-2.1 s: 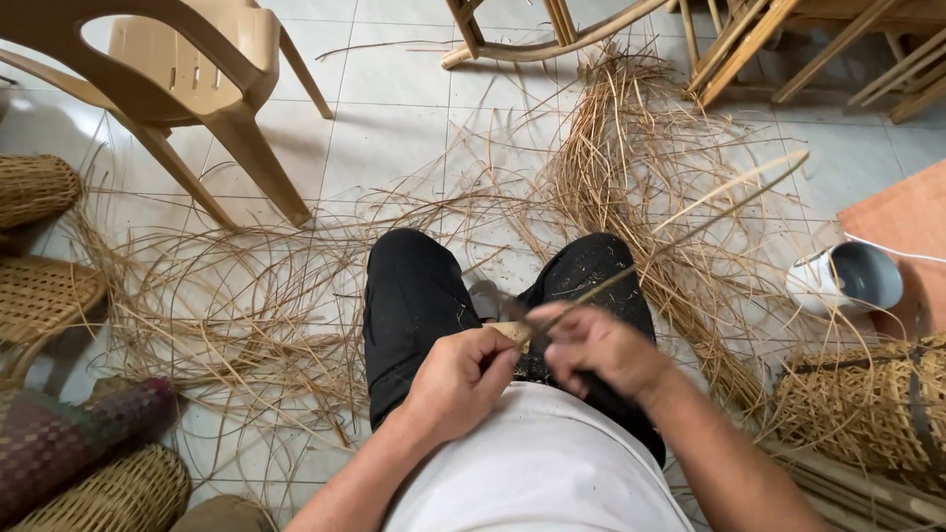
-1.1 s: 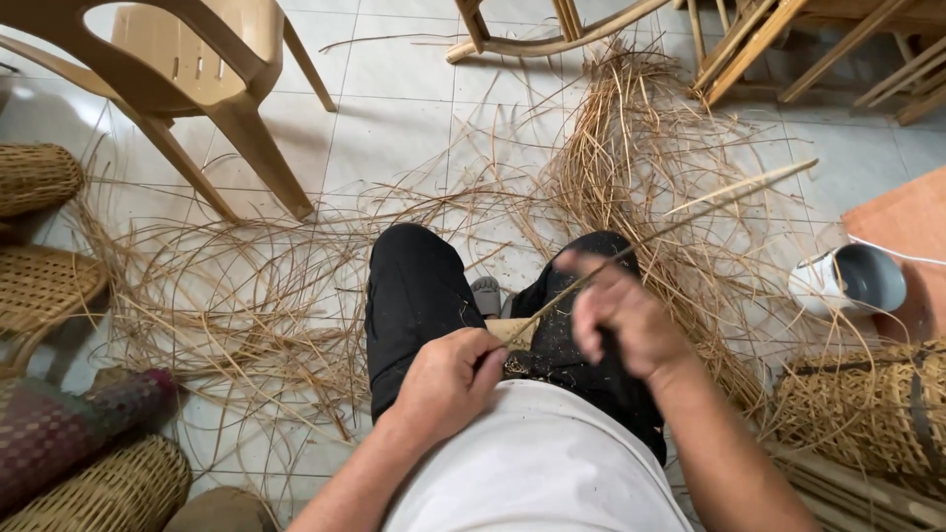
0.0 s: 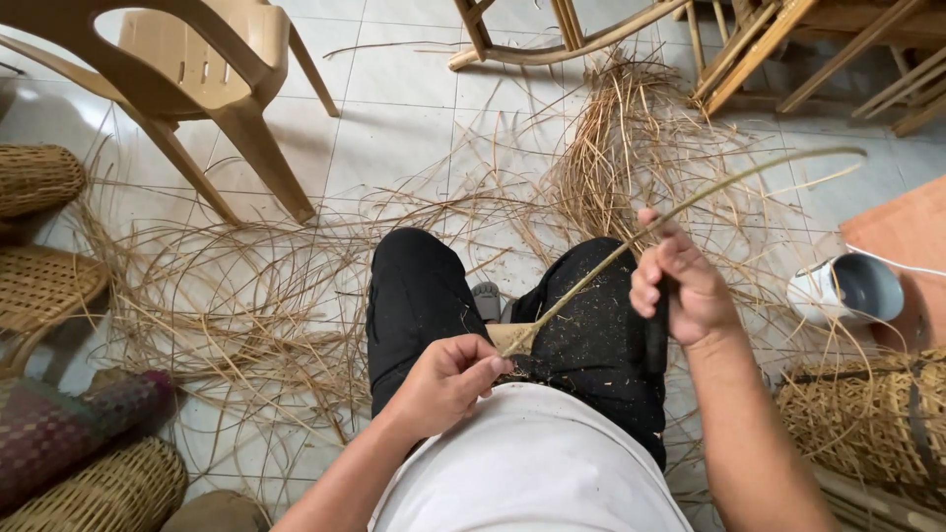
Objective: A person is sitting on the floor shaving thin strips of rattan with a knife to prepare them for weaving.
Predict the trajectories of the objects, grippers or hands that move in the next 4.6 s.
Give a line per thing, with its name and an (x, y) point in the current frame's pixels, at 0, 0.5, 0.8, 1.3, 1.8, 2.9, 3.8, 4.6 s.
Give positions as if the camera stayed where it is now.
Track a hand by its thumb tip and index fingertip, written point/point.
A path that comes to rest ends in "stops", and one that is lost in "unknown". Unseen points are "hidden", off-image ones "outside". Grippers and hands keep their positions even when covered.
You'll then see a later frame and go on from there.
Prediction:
black-handled knife: (658, 281) (552, 345) (576, 340) (566, 304) (534, 343) (614, 317) (628, 298) (599, 330)
long thin rattan strip: (668, 216) (704, 161) (665, 191) (708, 163) (709, 183) (708, 206) (693, 200) (716, 217)
left hand: (502, 365)/(507, 370) (513, 353)/(529, 358) (515, 358)/(531, 360) (519, 357)/(545, 342) (512, 359)/(540, 347) (512, 354)/(521, 362) (511, 366)/(513, 378) (508, 366)/(504, 366)
right hand: (646, 263)/(622, 220) (556, 343)/(531, 302) (567, 340)/(543, 300) (573, 326)/(549, 286) (558, 352)/(533, 309) (601, 304)/(581, 271) (607, 304)/(584, 261) (584, 326)/(556, 289)

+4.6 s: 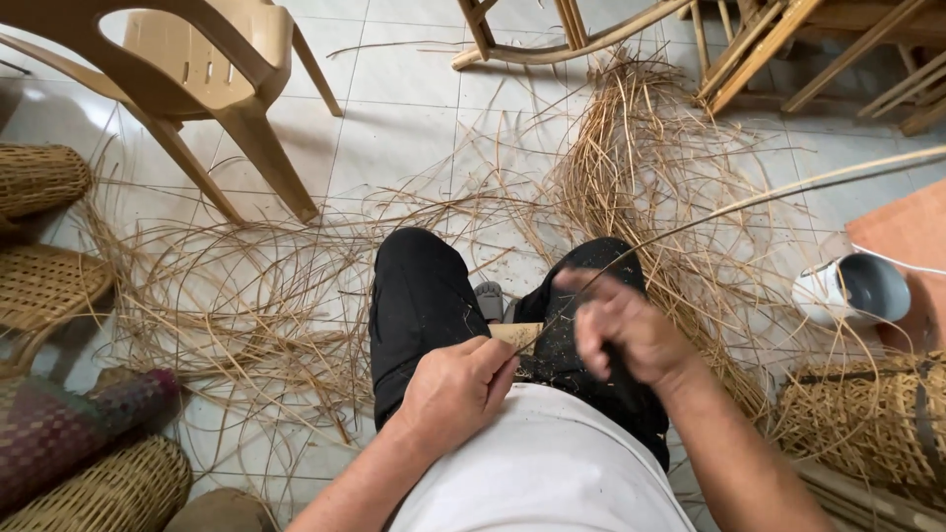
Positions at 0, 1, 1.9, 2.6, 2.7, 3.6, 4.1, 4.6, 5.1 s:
black-handled knife: (599, 328) (653, 293) (517, 345) (527, 334) (522, 333) (559, 354) (566, 312) (536, 367) (562, 378)
long thin rattan strip: (717, 214) (687, 230) (606, 216) (606, 229) (590, 244) (613, 208) (647, 207) (548, 267) (422, 283)
left hand: (507, 366)/(503, 365) (494, 378)/(495, 391) (508, 364)/(522, 369) (511, 364)/(515, 360) (509, 361)/(513, 358) (506, 377)/(518, 376) (513, 375)/(514, 379) (486, 352)/(481, 303) (534, 345)/(528, 334)
right hand: (583, 325)/(554, 287) (633, 278)/(611, 246) (547, 357)/(520, 326) (543, 367)/(511, 322) (536, 361)/(510, 318) (555, 369)/(520, 326) (573, 336)/(549, 313) (574, 399)/(553, 397) (615, 419)/(595, 414)

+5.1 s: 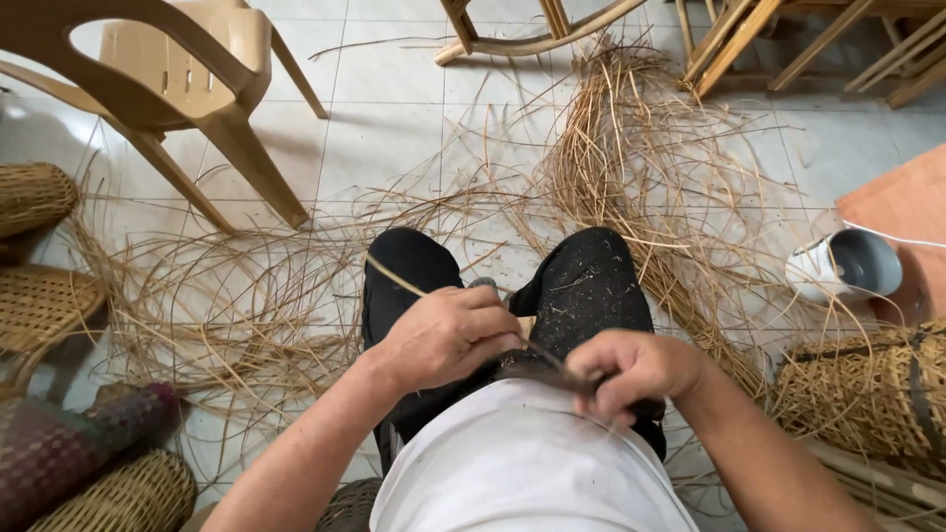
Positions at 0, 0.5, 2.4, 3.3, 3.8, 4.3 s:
black-handled knife: (550, 374) (515, 360) (668, 265) (521, 347) (528, 354) (584, 332)
long thin rattan strip: (406, 285) (550, 333) (385, 238) (557, 324) (554, 336) (499, 405)
left hand: (519, 342)/(514, 332) (505, 373)/(526, 373) unknown
right hand: (604, 412)/(584, 408) (539, 391)/(501, 328) (678, 245)/(659, 236) (541, 376)/(518, 330) (543, 386)/(523, 342) (576, 352)/(561, 321)

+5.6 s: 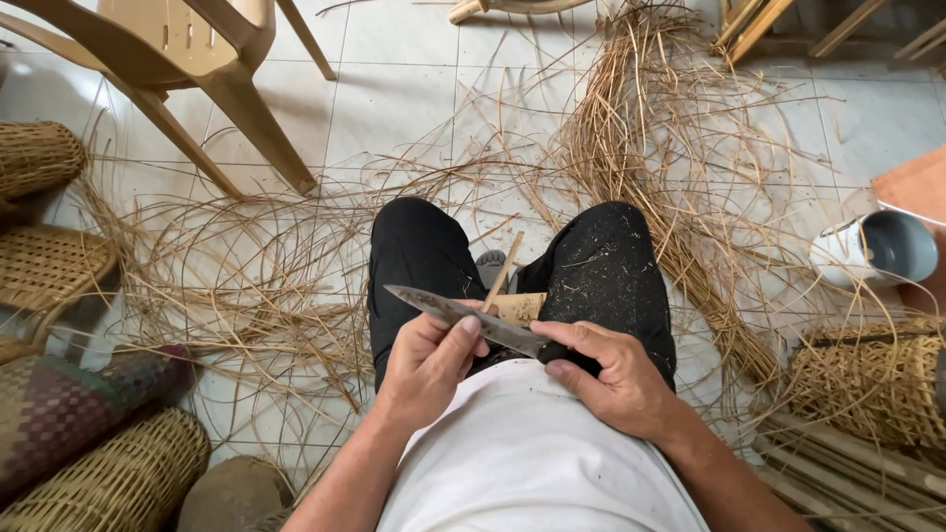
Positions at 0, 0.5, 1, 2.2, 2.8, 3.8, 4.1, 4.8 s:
black-handled knife: (510, 334) (506, 327) (521, 311) (581, 280) (519, 319) (678, 300) (565, 340) (648, 282)
long thin rattan strip: (494, 290) (496, 285) (569, 305) (493, 367) (523, 346) (500, 359) (515, 329) (522, 335)
left hand: (470, 326)/(490, 314) (476, 325)/(496, 316) (515, 357)/(519, 350) (466, 410)/(469, 415) (502, 379)/(504, 379) (462, 398)/(468, 403) (484, 370)/(490, 375) (485, 378)/(490, 381)
right hand: (553, 371)/(533, 328) (548, 369)/(537, 324) (547, 360)/(527, 315) (583, 315)/(565, 289) (550, 360)/(531, 333) (656, 302)/(639, 267) (594, 367)/(548, 314) (627, 340)/(611, 301)

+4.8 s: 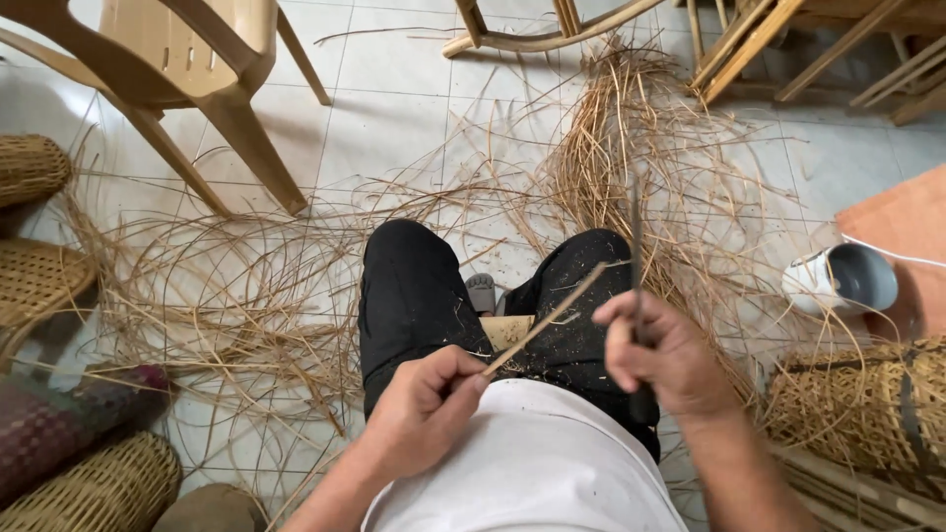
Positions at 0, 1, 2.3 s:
black-handled knife: (639, 296) (816, 277) (648, 323)
long thin rattan strip: (517, 346) (486, 336) (542, 351)
left hand: (481, 388)/(486, 392) (456, 369)/(457, 375) (493, 385)/(491, 394)
right hand: (619, 351)/(603, 314) (818, 264)/(765, 274) (657, 325)/(624, 284)

